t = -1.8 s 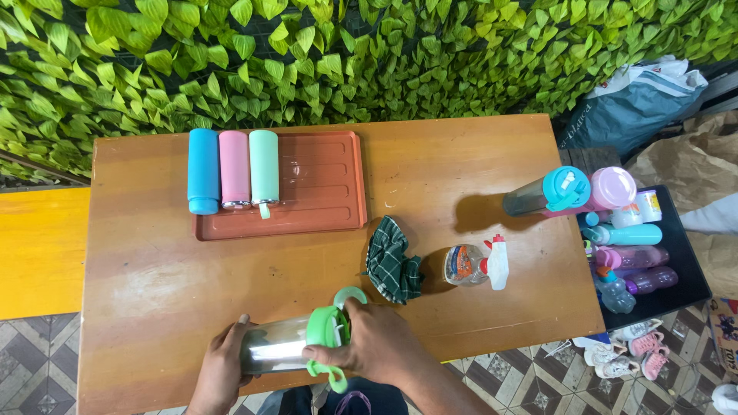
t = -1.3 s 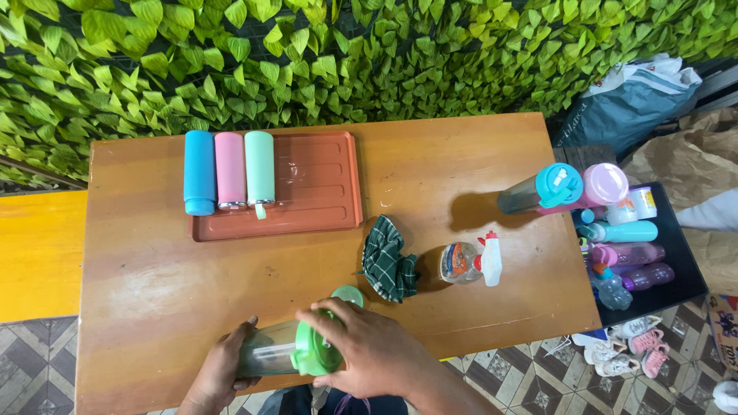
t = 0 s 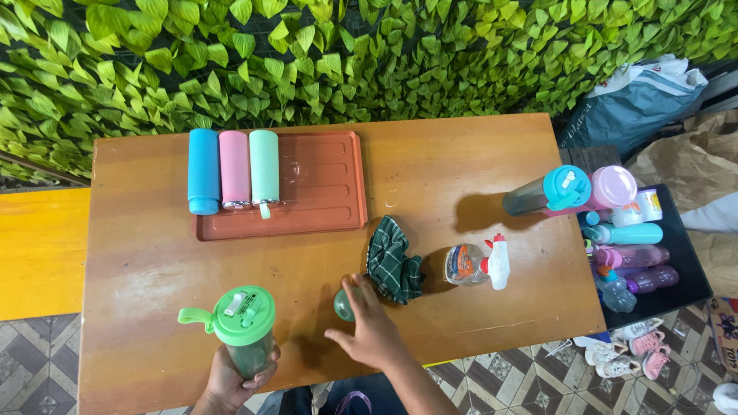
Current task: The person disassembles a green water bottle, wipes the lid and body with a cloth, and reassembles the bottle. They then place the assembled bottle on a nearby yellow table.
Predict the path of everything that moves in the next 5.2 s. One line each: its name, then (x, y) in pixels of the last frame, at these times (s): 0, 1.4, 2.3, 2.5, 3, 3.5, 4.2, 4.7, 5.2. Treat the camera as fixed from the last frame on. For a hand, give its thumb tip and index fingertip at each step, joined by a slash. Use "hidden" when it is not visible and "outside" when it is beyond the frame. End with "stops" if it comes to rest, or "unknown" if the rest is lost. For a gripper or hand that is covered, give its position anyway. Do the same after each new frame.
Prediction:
clear bottle with green lid: (247, 334) (253, 343) (255, 339) (254, 344) (253, 349) (252, 354) (260, 369) (257, 363) (262, 356)
translucent green dome cap: (345, 304) (315, 334) (316, 332) (335, 299) (289, 347) (287, 353) (287, 382) (297, 369) (315, 341)
left hand: (246, 336)/(269, 342) (218, 334)/(244, 325) (215, 336)/(237, 325) (204, 339)/(231, 325) (203, 344)/(228, 328) (205, 345)/(232, 330) (224, 341)/(256, 337) (209, 346)/(243, 338) (198, 352)/(220, 336)
right hand: (336, 335)/(350, 285) (274, 353)/(297, 340) (286, 342)/(306, 343) (339, 305)/(325, 282) (287, 377)/(283, 318) (284, 390)/(281, 331) (284, 400)/(285, 363) (278, 387)/(282, 339) (298, 340)/(302, 314)

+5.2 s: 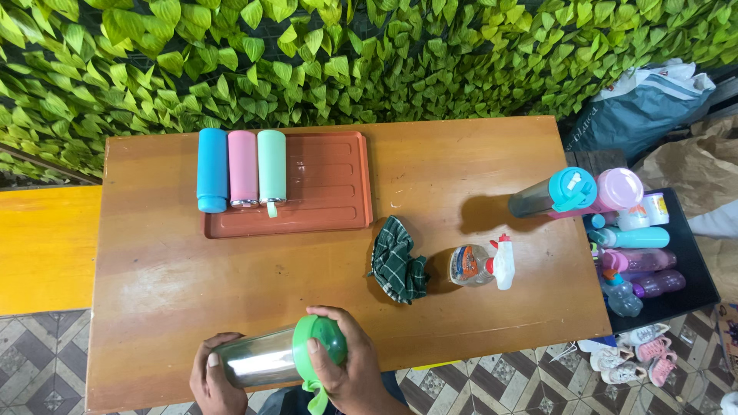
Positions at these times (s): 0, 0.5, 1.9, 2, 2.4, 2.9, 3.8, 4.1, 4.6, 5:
clear bottle with green lid: (274, 357) (273, 356) (329, 249) (325, 248) (235, 267) (131, 302) (16, 317) outside outside outside
translucent green dome cap: (327, 344) (328, 340) (315, 302) (310, 303) (228, 329) (129, 367) outside outside outside outside
left hand: (211, 353)/(232, 338) (205, 357)/(224, 338) (284, 323)/(280, 291) (278, 314)/(274, 281) (212, 286)/(207, 259) (103, 326)/(95, 299) outside outside outside outside
right hand: (311, 342)/(314, 316) (317, 330)/(318, 314) (313, 262)/(320, 260) (307, 263)/(315, 260) (218, 294)/(234, 266) (109, 325)/(117, 294) outside outside outside outside

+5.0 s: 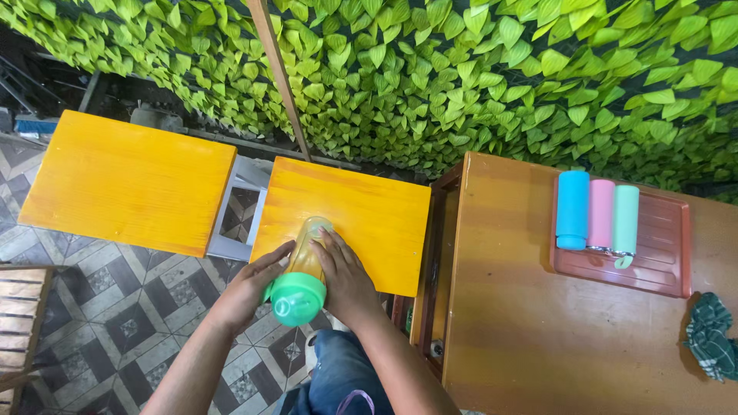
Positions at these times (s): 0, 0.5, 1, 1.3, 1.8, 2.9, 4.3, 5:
clear bottle with green lid: (306, 267) (302, 217) (297, 202) (293, 202) (307, 207) stops
translucent green dome cap: (295, 305) (300, 214) (295, 193) (291, 192) (307, 202) stops
blue bottle: (572, 210) (572, 210) (572, 210) (572, 210) (572, 210) (572, 210) (637, 245) (439, 218)
left hand: (283, 260)/(293, 247) (273, 236)/(282, 204) (296, 209)/(289, 184) (290, 208)/(286, 187) (270, 216)/(269, 175) (495, 233)/(501, 195) (573, 269)/(577, 238) (428, 236)/(422, 204)
right hand: (318, 283)/(315, 243) (292, 219)/(303, 193) (292, 201)/(298, 178) (287, 200)/(297, 176) (315, 222)/(334, 179) (557, 262)/(594, 240) (629, 277)/(675, 277) (447, 231)/(472, 198)

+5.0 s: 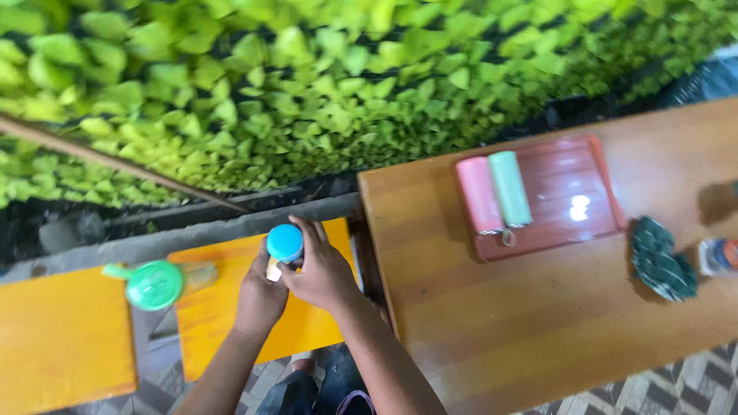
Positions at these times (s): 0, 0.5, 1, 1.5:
translucent green dome cap: (152, 286) (152, 286) (168, 289) (174, 286)
blue bottle: (285, 246) (207, 277) stops
left hand: (285, 267)/(266, 237) (189, 317)/(171, 306) (187, 302)/(176, 291) (207, 310)/(186, 295)
right hand: (280, 264)/(293, 219) (198, 293)/(202, 257) (210, 293)/(214, 261) (234, 290)/(243, 244)

